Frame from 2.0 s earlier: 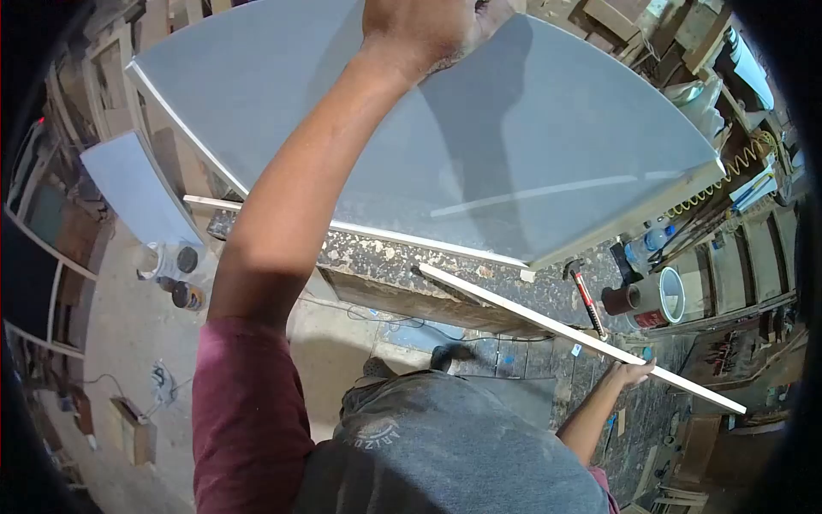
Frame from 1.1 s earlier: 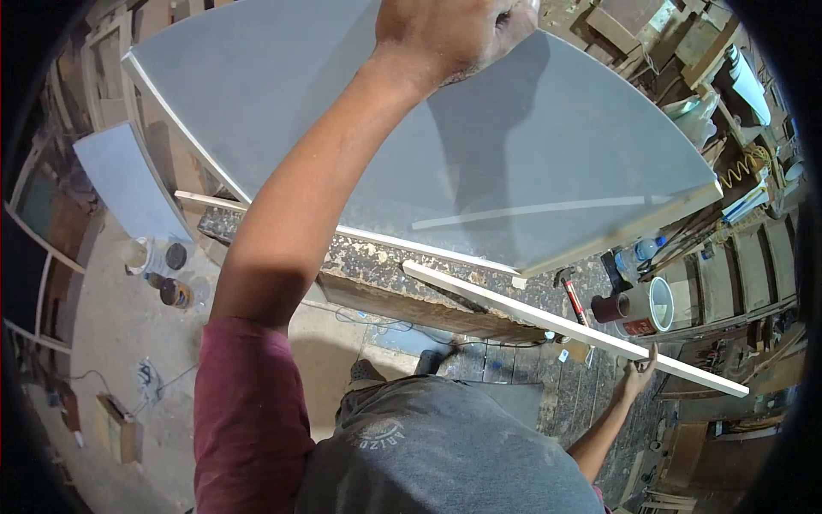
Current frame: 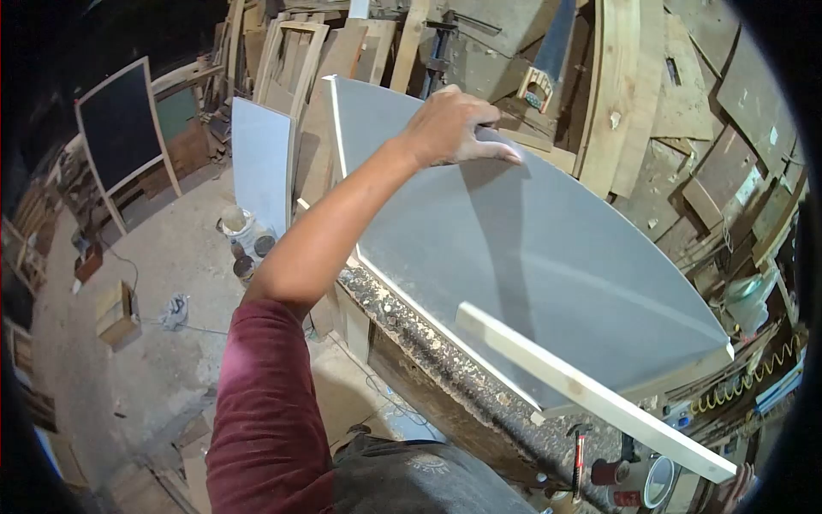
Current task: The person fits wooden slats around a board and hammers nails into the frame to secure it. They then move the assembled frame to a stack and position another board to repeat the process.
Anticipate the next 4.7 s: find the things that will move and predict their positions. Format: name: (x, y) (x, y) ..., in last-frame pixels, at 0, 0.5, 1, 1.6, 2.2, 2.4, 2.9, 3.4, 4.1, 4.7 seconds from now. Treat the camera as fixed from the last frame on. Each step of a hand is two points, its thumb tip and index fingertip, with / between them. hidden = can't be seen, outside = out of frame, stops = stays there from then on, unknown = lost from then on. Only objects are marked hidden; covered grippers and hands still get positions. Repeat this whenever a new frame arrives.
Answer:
grey board with wooden frame: (495, 257) (503, 257) (481, 242) (488, 245) (480, 248) (479, 249) (481, 250) (482, 251) (475, 268) (475, 268)
long pale wooden slat: (616, 411) (714, 165) (572, 50) (432, 54) (383, 73) (380, 74) (382, 76) (384, 73) (339, 63) (495, 125)
left hand: (514, 164)/(473, 131) (488, 143)/(467, 110) (356, 99)/(305, 56) (343, 103)/(308, 70) (334, 105)/(307, 75) (331, 104)/(304, 75) (331, 104)/(306, 75) (335, 103)/(309, 72) (283, 49)/(307, 48) (307, 58)/(318, 59)

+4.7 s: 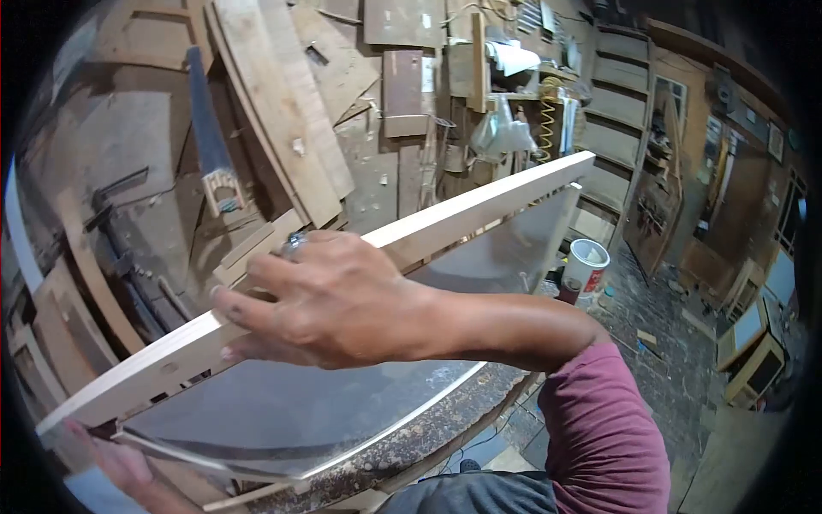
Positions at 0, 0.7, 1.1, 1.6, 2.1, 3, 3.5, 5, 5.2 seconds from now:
grey board with wooden frame: (353, 379) (353, 379) (353, 379) (353, 379) (353, 379) (373, 397) (380, 363) stops
long pale wooden slat: (308, 283) (349, 259) (353, 255) (352, 252) (358, 251) (527, 188) (509, 206) stops
left hand: (72, 422)/(73, 404) (68, 414)/(75, 399) (66, 408)/(74, 393) (84, 407)/(64, 401) (68, 402)/(77, 385) (524, 229)/(504, 203) stops
right hand: (242, 355)/(227, 289) (257, 350)/(243, 294) (257, 342)/(247, 289) (271, 333)/(265, 291) (507, 199)/(512, 164) (553, 195)/(545, 173) (574, 211)/(561, 184) (561, 215)/(548, 190) (561, 214)/(547, 190)

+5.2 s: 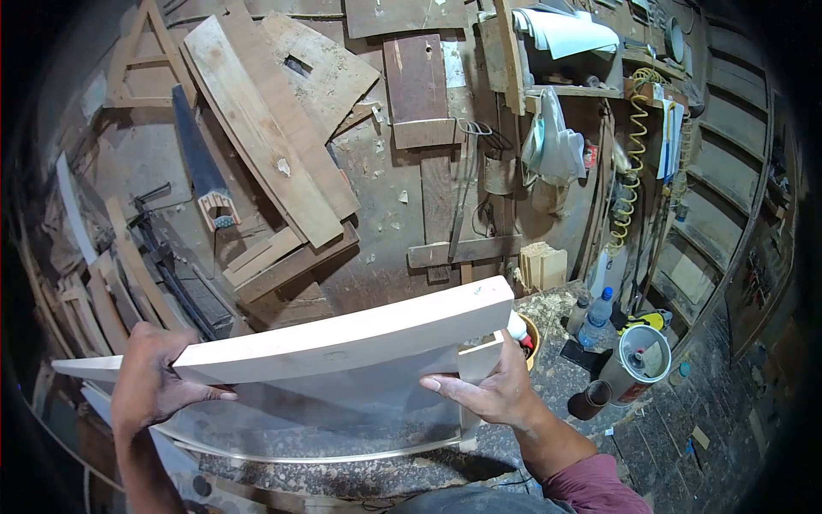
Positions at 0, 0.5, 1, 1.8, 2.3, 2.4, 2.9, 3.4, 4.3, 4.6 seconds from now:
grey board with wooden frame: (308, 405) (311, 409) (308, 388) (307, 398) (294, 388) (306, 388) (307, 382) (285, 414) (290, 409) (285, 406)
long pale wooden slat: (263, 353) (271, 353) (255, 317) (258, 325) (233, 284) (247, 282) (258, 300) (231, 330) (231, 323) (234, 320)
red-handled claw hammer: (547, 426) (547, 426) (547, 426) (547, 426) (547, 426) (547, 426) (542, 419) (638, 271) (572, 215) (570, 140)
left hand: (229, 398)/(203, 366) (232, 397)/(204, 364) (226, 371)/(214, 335) (233, 388)/(224, 356) (195, 371)/(184, 316) (209, 368)/(201, 328) (230, 367)/(218, 323) (232, 380)/(218, 338) (239, 374)/(222, 334) (241, 369)/(223, 329)
right hand: (428, 384)/(446, 315) (430, 382)/(451, 313) (532, 349)/(534, 305) (484, 364)/(503, 305) (557, 377)/(562, 368) (562, 407)/(570, 402) (548, 427)/(554, 420) (662, 330)/(639, 294) (635, 201)/(584, 155) (639, 192)/(594, 136)

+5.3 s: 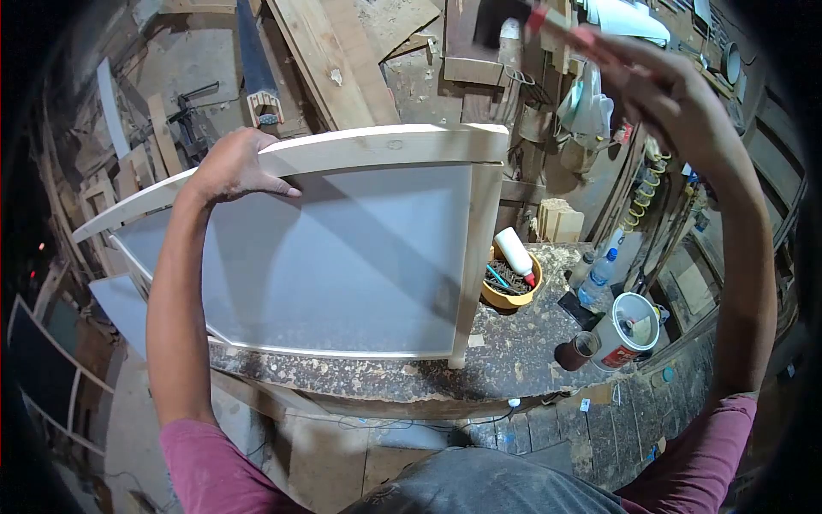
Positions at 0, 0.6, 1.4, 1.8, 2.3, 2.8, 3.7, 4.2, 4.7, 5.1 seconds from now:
grey board with wooden frame: (315, 263) (314, 262) (316, 262) (309, 265) (289, 272) (194, 296) (165, 296) stops
long pale wooden slat: (295, 155) (293, 157) (296, 157) (292, 157) (278, 159) (172, 200) (126, 218) stops
red-handled claw hammer: (572, 36) (587, 36) (636, 9) (557, 82) (551, 31) (220, 51) (63, 140) (75, 215) (81, 216) (83, 218)
left hand: (289, 194)/(278, 166) (291, 196)/(279, 166) (293, 198)/(280, 167) (294, 198)/(278, 168) (288, 198)/(273, 174) (172, 234)/(167, 213) (159, 239)/(152, 212) stops
right hand: (620, 71)/(596, 40) (627, 78)/(606, 37) (653, 48)/(632, 17) (594, 109)/(574, 79) (585, 77)/(576, 43) (294, 71)/(309, 49) (56, 173)/(67, 142) (81, 214)/(89, 201) (88, 213)/(97, 197) (90, 215)/(98, 198)

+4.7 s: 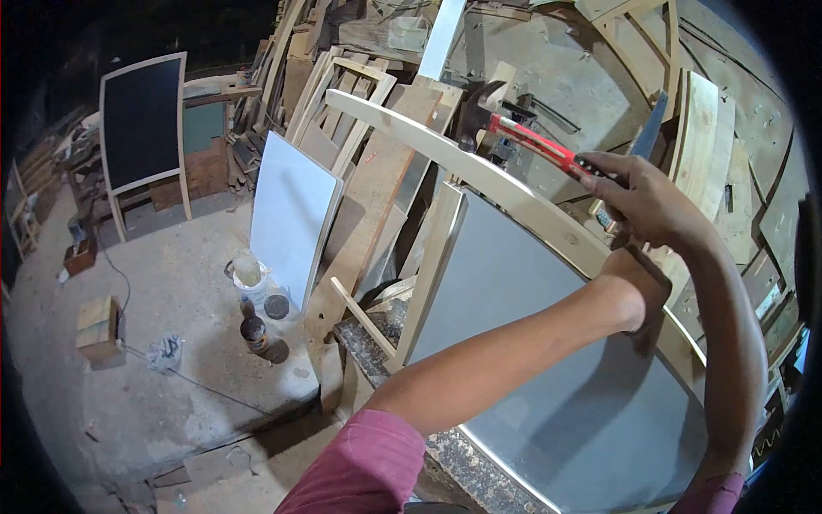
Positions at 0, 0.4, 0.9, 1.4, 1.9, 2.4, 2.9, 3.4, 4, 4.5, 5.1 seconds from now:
red-handled claw hammer: (542, 145) (538, 149) (545, 143) (558, 112) (582, 78) (555, 122) (546, 161) (550, 155) (586, 79) (543, 150) (625, 125)
left hand: (640, 338)/(639, 291) (637, 344)/(637, 298) (635, 351)/(633, 306) (632, 345)/(631, 304) (632, 351)/(629, 306) (634, 347)/(628, 308) (632, 347)/(630, 303) (632, 342)/(633, 296) (630, 344)/(629, 306) (637, 338)/(636, 289) (637, 349)/(629, 302)
right hand: (589, 182)/(585, 167) (582, 184)/(580, 167) (589, 173)/(585, 159) (599, 170)/(596, 154) (617, 133)/(610, 130) (602, 149)/(598, 136) (586, 194)/(590, 174) (594, 186)/(594, 170) (611, 138)/(608, 130) (599, 150)/(597, 133) (657, 187)/(656, 174)

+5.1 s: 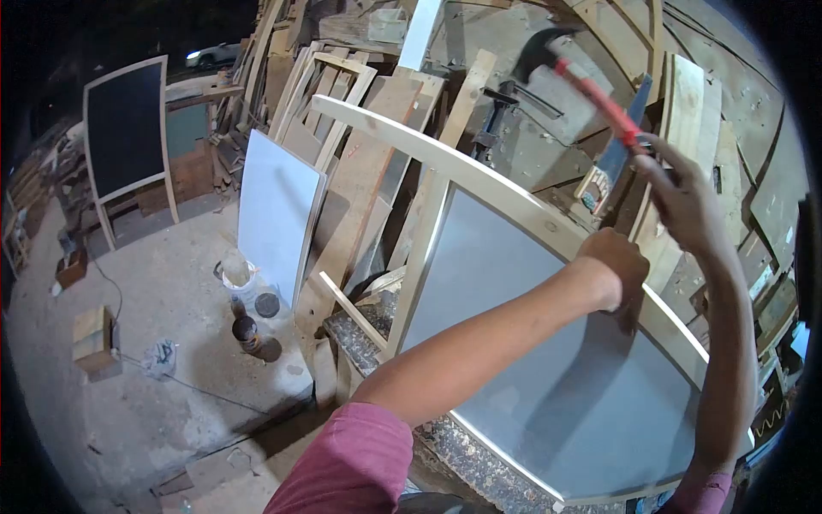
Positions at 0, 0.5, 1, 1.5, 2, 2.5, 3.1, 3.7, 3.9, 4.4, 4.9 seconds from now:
grey board with wooden frame: (533, 360) (635, 384) (682, 437) (695, 449) (703, 437) (711, 456) (711, 477) (712, 461) (693, 452) stops
long pale wooden slat: (552, 225) (658, 303) (720, 373) (730, 385) (729, 383) (742, 406) (748, 436) (746, 421) (732, 399) stops
red-handled claw hammer: (604, 103) hidden hidden hidden hidden hidden outside (632, 500) (642, 467) (636, 453) (686, 439)
left hand: (627, 330)/(617, 283) (639, 316)/(637, 280) (712, 401)/(713, 370) (725, 430)/(728, 402) (726, 430)/(729, 404) (738, 445)/(749, 412) (745, 437)/(750, 419) (767, 400)/(746, 397) (755, 376)/(740, 368) (749, 390)/(729, 381) (750, 392)/(732, 381)

